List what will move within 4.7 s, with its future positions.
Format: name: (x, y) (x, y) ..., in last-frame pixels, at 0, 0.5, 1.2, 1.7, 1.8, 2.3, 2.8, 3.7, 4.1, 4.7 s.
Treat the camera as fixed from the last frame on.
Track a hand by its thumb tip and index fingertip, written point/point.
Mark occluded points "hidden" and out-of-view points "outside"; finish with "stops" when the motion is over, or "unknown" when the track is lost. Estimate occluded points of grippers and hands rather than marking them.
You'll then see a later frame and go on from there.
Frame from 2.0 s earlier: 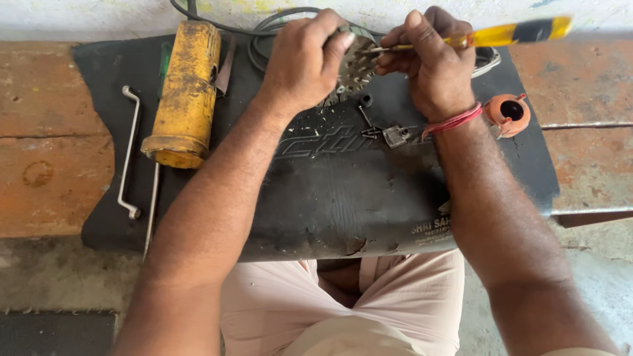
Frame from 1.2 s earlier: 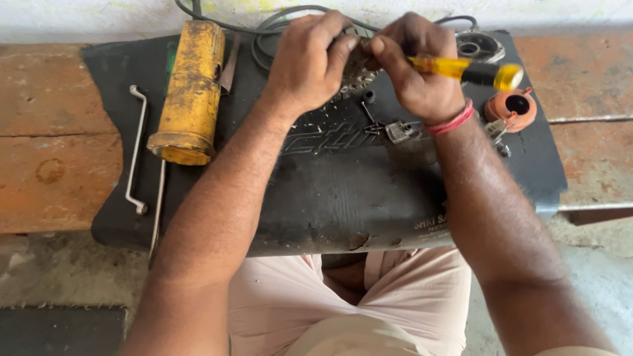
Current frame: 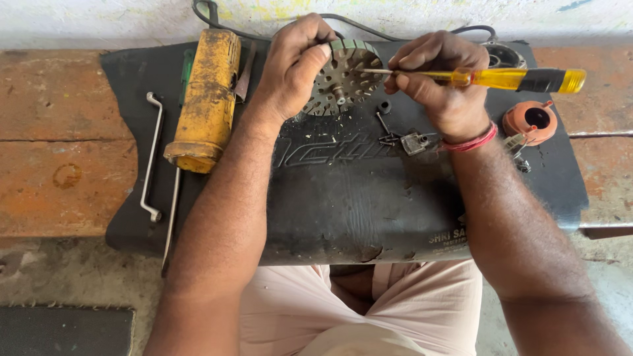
round slotted metal stator disc: (340, 78) (346, 79) (346, 79) (347, 78) (350, 77) (350, 77) (359, 63) (377, 69) (360, 65) (359, 68)
yellow-handled screwdriver: (477, 77) (462, 105) (524, 59) (454, 111) (473, 88) (485, 79) (466, 88) (484, 30) (443, 36) hidden
left hand: (325, 49)/(330, 49) (343, 51)/(340, 54) (334, 58)/(345, 48) (346, 52)/(356, 48) (348, 53)/(357, 51) (343, 51)/(354, 42) (359, 48)/(367, 11) (384, 64)/(377, 51) (373, 48)/(360, 44) (359, 61)/(358, 30)
right hand: (398, 78)/(407, 68) (391, 80)/(403, 84) (445, 55)/(452, 55) (391, 80)/(403, 83) (399, 69)/(409, 73) (403, 78)/(410, 80) (398, 53)/(408, 65) (402, 35)/(405, 39) (402, 103)/(399, 63) (425, 45)/(425, 35)

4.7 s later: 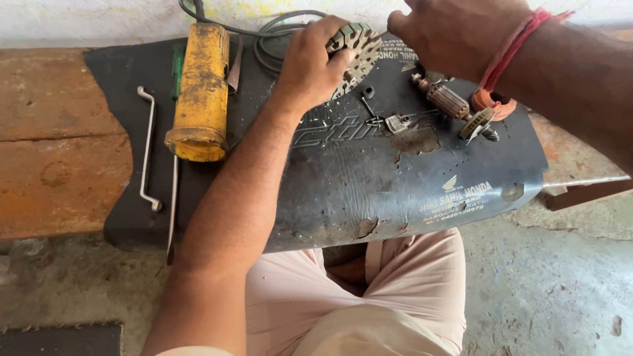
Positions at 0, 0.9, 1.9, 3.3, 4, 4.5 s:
round slotted metal stator disc: (350, 57) (337, 58) (341, 58) (338, 64) (329, 60) (333, 60)
yellow-handled screwdriver: hidden hidden hidden (387, 36) (433, 62) outside
left hand: (349, 51)/(348, 22) (339, 43)/(335, 28) (346, 40)/(336, 31) (349, 42)/(338, 29) (324, 25)/(319, 42) (328, 32)/(316, 39)
right hand: (409, 31)/(409, 23) (389, 46)/(391, 29) (390, 36)/(399, 35) (391, 40)/(394, 33) outside outside/(402, 13)

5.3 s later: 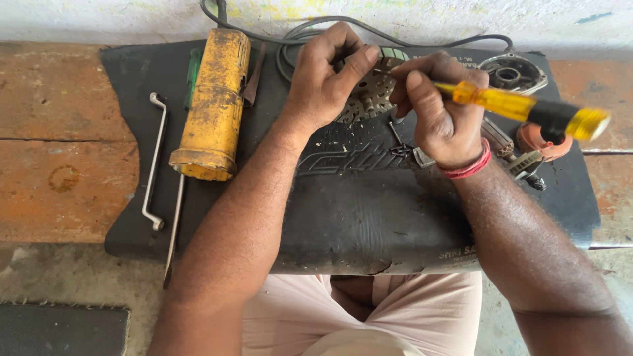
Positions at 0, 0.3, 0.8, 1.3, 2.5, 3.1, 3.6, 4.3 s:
round slotted metal stator disc: (366, 87) (364, 83) (350, 72) (355, 71) (359, 50) (355, 47) (361, 63) (361, 65)
yellow-handled screwdriver: (485, 98) (524, 74) (481, 97) (475, 94) (489, 64) (472, 91) (456, 90) (532, 57)
left hand: (375, 52)/(358, 64) (361, 41)/(355, 52) (339, 26)/(341, 33) (357, 20)/(337, 21) (392, 74)/(383, 62) (385, 78)/(379, 65) (378, 76)/(374, 39) (380, 93)/(369, 65)
right hand: (415, 75)/(399, 78) (446, 73)/(423, 85) (415, 86)/(402, 79) (411, 86)/(403, 84) (421, 72)/(434, 44) (486, 104)/(487, 79) (465, 103)/(489, 84) (531, 69)/(524, 92)

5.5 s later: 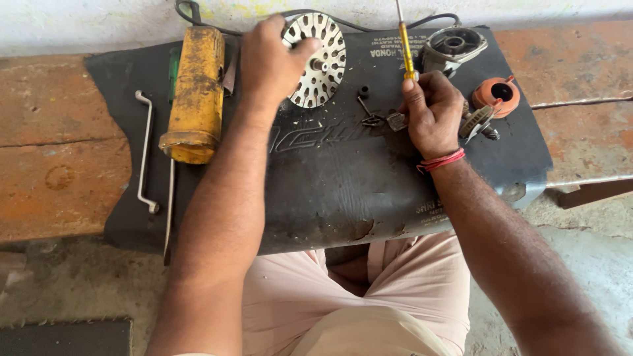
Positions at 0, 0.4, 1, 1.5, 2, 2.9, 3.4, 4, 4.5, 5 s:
round slotted metal stator disc: (312, 60) (269, 54) stops
yellow-handled screwdriver: (408, 69) (407, 67) (487, 56) (465, 57) (440, 64) (411, 84) (423, 69) (416, 57) (419, 60) (408, 61)
metal grinder gear housing: (453, 49) (453, 49) (463, 41) (384, 53) (337, 88) (341, 80) stops
left hand: (311, 41)/(293, 32) (253, 18)/outside (475, 64)/outside (378, 82)/(383, 12) (354, 119)/(337, 58) (350, 86)/(335, 43) (348, 89)/(349, 58) (346, 87)/(343, 62) (345, 87)/(343, 62) (342, 85)/(335, 48)
right hand: (407, 79)/(408, 89) (407, 78)/(408, 87) (482, 70)/(477, 64) (464, 69)/(460, 66) (441, 73)/(440, 74) (415, 98)/(425, 78) (442, 85)/(437, 66) (431, 62)/(435, 45) (431, 58)/(432, 50) (409, 55)/(431, 69)

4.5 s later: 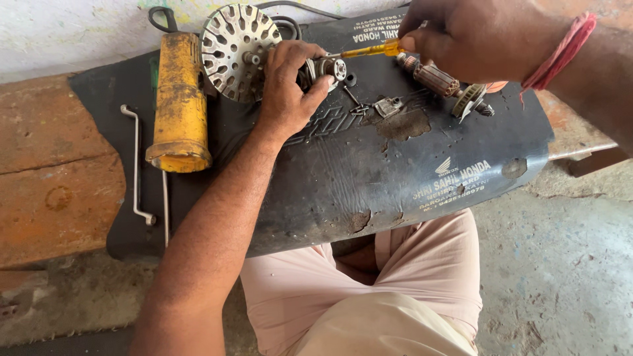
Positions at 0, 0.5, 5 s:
left hand: (326, 82)/(320, 57) (323, 79)/(311, 43) (320, 70)/(309, 53)
right hand: (405, 43)/(407, 35) (386, 42)/(411, 54) unknown

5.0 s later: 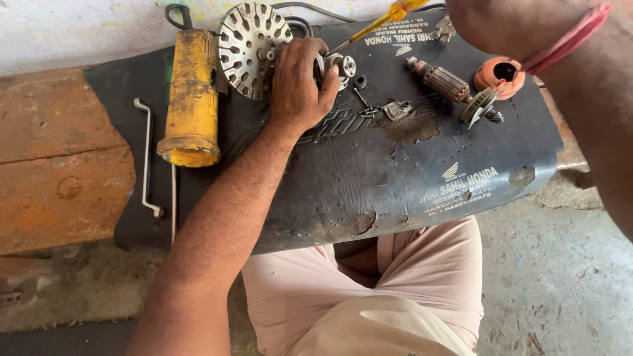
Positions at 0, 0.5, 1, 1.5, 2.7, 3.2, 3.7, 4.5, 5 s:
yellow-handled screwdriver: hidden hidden outside (394, 54) (394, 55) (392, 56) (394, 56) (415, 42) hidden
metal grinder gear housing: (332, 70) (332, 70) (334, 74) (335, 72) (325, 85) (325, 86) (326, 87) (328, 78) (335, 75)
left hand: (334, 69)/(324, 51) (331, 62)/(323, 51) (329, 57)/(323, 53) (330, 53)/(322, 53) (320, 60)/(314, 40) (319, 59)/(310, 45) (322, 57)/(314, 45) (351, 110)/(324, 50) (347, 93)/(319, 37)

